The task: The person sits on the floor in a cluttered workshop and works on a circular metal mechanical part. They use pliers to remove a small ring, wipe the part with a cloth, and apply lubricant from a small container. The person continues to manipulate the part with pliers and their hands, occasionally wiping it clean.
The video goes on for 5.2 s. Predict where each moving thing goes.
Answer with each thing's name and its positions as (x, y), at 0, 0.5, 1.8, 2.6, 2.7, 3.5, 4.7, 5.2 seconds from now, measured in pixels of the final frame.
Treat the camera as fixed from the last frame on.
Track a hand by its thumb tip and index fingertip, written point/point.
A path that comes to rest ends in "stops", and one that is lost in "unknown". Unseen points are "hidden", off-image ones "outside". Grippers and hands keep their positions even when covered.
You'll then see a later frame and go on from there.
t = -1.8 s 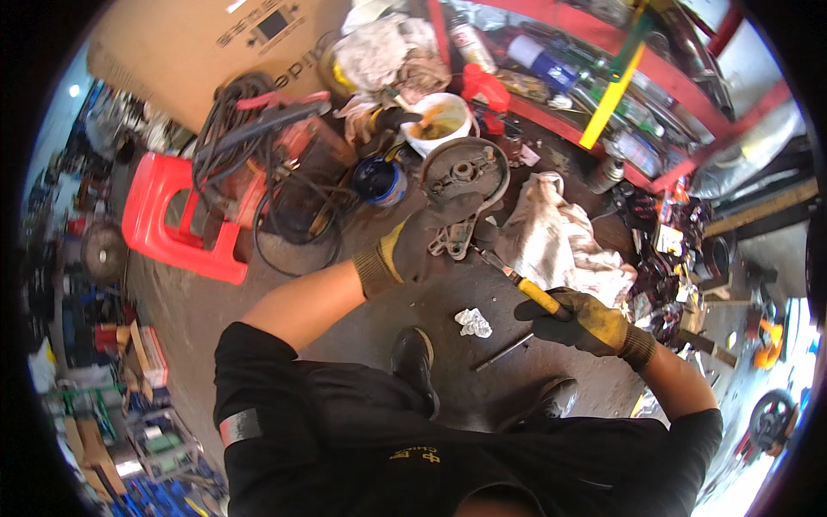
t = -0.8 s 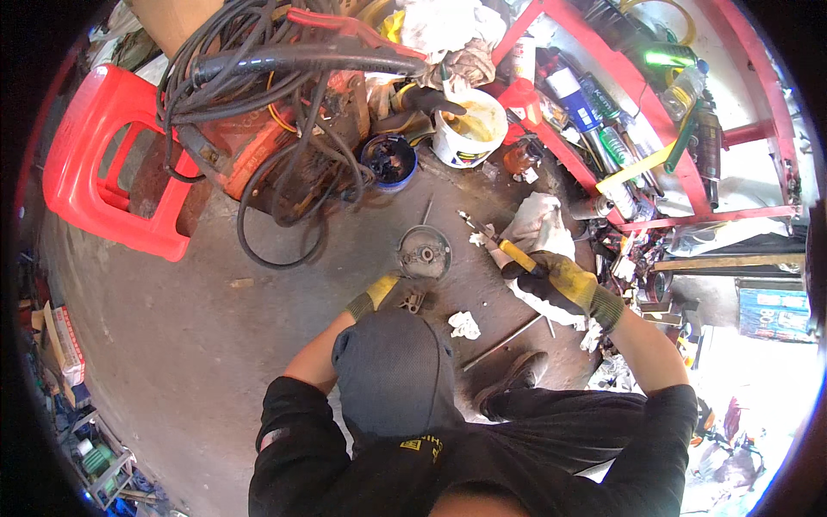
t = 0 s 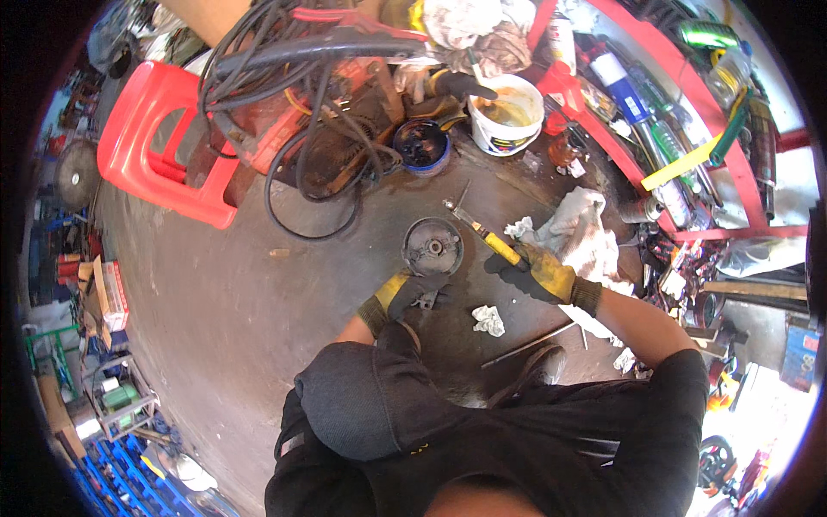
round metal drum brake plate: (433, 248) (440, 253) (443, 254) (448, 256) (447, 256) (441, 252) (500, 155) (505, 160)
yellow-handled pliers: (490, 238) (510, 221) (453, 126) (450, 131) (450, 131) (463, 127) (556, 199) (557, 202)
left hand: (434, 287)/(450, 277) (429, 294)/(449, 277) (446, 292)/(447, 288) (445, 291)/(449, 284) (445, 292)/(449, 284) (443, 284)/(445, 284) (493, 213)/(497, 194) (499, 213)/(500, 203)
right hand: (507, 277)/(496, 267) (522, 263)/(511, 253) (460, 135)/(482, 117) (451, 138)/(474, 118) (452, 138)/(475, 118) (498, 130)/(501, 120) (589, 239)/(581, 214) (597, 251)/(595, 224)

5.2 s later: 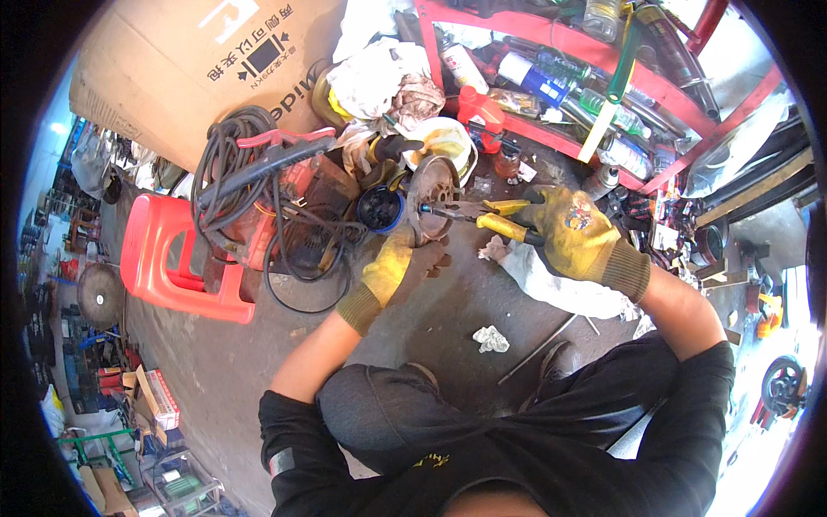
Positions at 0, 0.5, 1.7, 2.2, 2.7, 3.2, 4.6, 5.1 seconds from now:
round metal drum brake plate: (433, 199) (428, 200) (418, 187) (434, 182) (399, 184) (407, 184) (418, 305) (404, 308)
yellow-handled pliers: (483, 216) (474, 217) (476, 223) (485, 235) (488, 224) (483, 235) (432, 196) (409, 186)
left hand: (443, 245)/(445, 235) (439, 247)/(438, 236) (417, 234)/(419, 219) (421, 228)/(410, 205) (421, 241)/(428, 225) (426, 235)/(428, 220) (420, 339)/(426, 334) (414, 341)/(420, 336)
right hand: (536, 242)/(527, 220) (518, 252)/(523, 227) (525, 261)/(517, 238) (516, 263)/(508, 249) (525, 263)/(511, 244) (520, 282)/(506, 267) (461, 202)/(467, 194) (420, 185)/(427, 168)

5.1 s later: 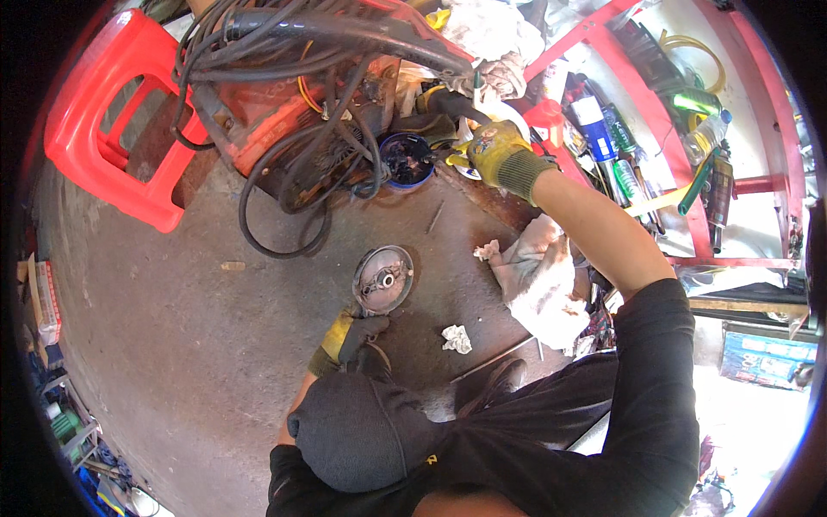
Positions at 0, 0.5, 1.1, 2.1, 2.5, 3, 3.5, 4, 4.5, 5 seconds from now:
round metal drum brake plate: (384, 280) (394, 282) (394, 282) (425, 208) (514, 187) (516, 193) (506, 199) (503, 185) (502, 195) (492, 201)
yellow-handled pliers: (455, 155) (447, 152) (439, 154) (531, 222) (567, 245) (570, 257) (560, 255) (551, 261) (547, 247) (539, 249)
left hand: (387, 322)/(392, 317) (388, 324)/(393, 319) (389, 326)/(394, 319) (427, 270)/(436, 256) (505, 245)/(508, 224) (501, 250)/(502, 225) (492, 253)/(494, 229) (487, 246)/(491, 229) (490, 250)/(492, 233) (480, 255)/(483, 234)
right hand: (471, 162)/(481, 148) (459, 158)/(476, 151) (441, 160)/(461, 145) (559, 255)/(547, 232) (583, 288)/(580, 267) (592, 297)/(581, 276) (578, 299)/(576, 278) (572, 315)/(560, 302) (563, 290)/(560, 269) (563, 283)/(563, 266)

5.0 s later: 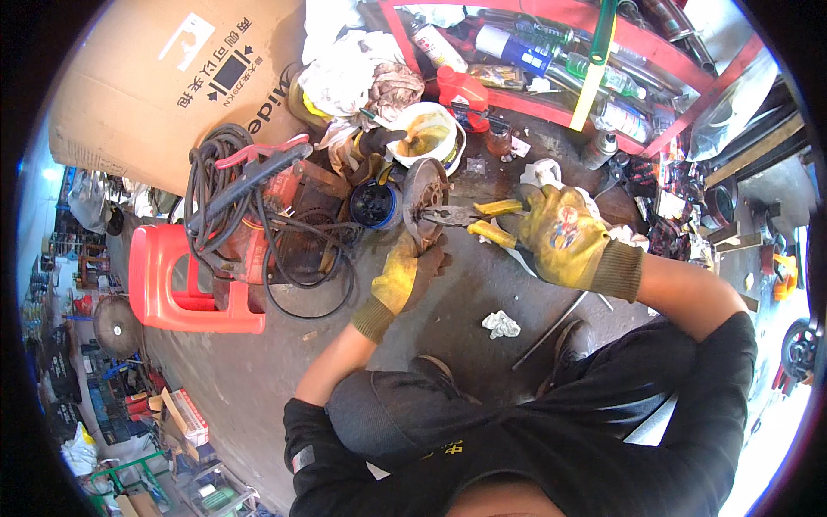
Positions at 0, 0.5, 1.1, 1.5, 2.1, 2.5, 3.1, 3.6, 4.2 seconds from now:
round metal drum brake plate: (425, 200) (417, 193) (421, 192) (419, 192) (506, 182) (627, 267) (699, 334) (753, 374) (686, 466)
yellow-handled pliers: (476, 218) (466, 220) (468, 238) (475, 225) (535, 228) (634, 315) (678, 428) (728, 427) (685, 500)
left hand: (439, 251)/(439, 230) (429, 244)/(432, 228) (431, 244)/(431, 231) (431, 243)/(431, 227) (477, 215)/(478, 193) (577, 288)/(592, 280) (667, 337)/(682, 323) (752, 371)/(759, 357) (684, 455)/(686, 451)
right hand: (523, 235)/(518, 217) (506, 255)/(500, 231) (527, 287)/(485, 268) (523, 264)/(505, 237) (562, 276)/(540, 275) (609, 363)/(596, 363) (639, 452)/(639, 432) (700, 449)/(706, 429) (674, 497)/(674, 491)

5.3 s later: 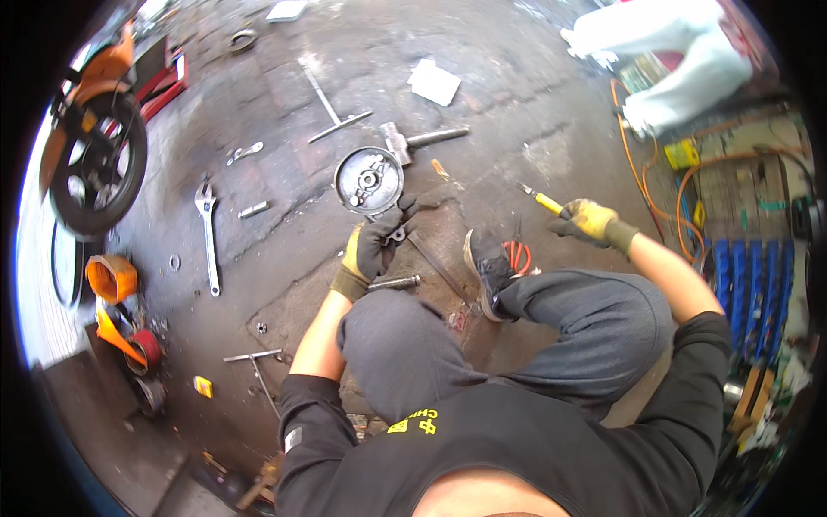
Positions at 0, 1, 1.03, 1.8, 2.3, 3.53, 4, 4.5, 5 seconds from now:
round metal drum brake plate: (370, 181) (402, 173) (402, 175) (406, 168) (407, 171) stops
yellow-handled pliers: (540, 198) (476, 205) stops
flat white paper packet: (434, 83) (434, 83) (434, 83) (434, 83) (434, 83) (467, 71) (493, 71) stops
small white and blue cardboard box: (286, 10) (286, 10) (286, 10) (286, 10) (286, 10) (286, 10) (286, 10) (283, 12) (309, 33)
left hand: (394, 213)/(401, 195) (418, 217)/(423, 205) (421, 220)/(425, 208) (440, 222)/(436, 200) (450, 208)/(445, 221) (319, 143)/(288, 151) (293, 112)/(258, 111) stops
right hand: (551, 230)/(565, 227) (468, 207)/(464, 187) (469, 205)/(465, 187) (414, 167)/(417, 167) (415, 164)/(418, 159) (481, 90)/(494, 66) (438, 59)/(441, 42) (283, 29)/(294, 3) (330, 44)/(318, 33)

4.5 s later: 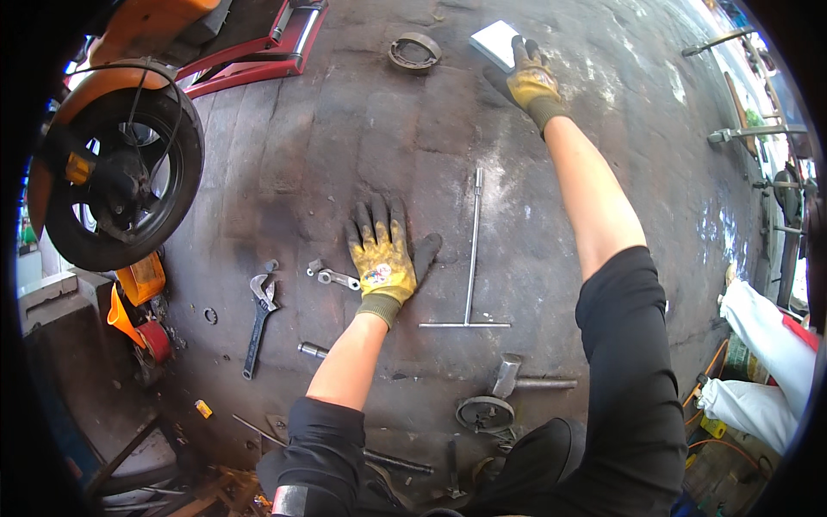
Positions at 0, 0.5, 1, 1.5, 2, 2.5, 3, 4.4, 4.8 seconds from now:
small white and blue cardboard box: (499, 45) (515, 113) (555, 275) (577, 333) (515, 461) (484, 409) (481, 458) (473, 459) (476, 404)
left hand: (434, 242)/(392, 199) (432, 244)/(391, 201) (426, 230)/(386, 193) (532, 370)/(526, 308) (501, 471)/(514, 437) (490, 387)/(425, 362) (508, 453)/(462, 431) (512, 461)/(475, 473) (463, 404)/(398, 380)
right hand: (485, 72)/(520, 39) (531, 152)/(526, 117) (570, 301)/(564, 277) (550, 367)/(558, 318) (536, 472)/(534, 423) (484, 466)/(489, 434) (483, 488)/(485, 437) (490, 467)/(495, 418) (528, 413)/(532, 380)

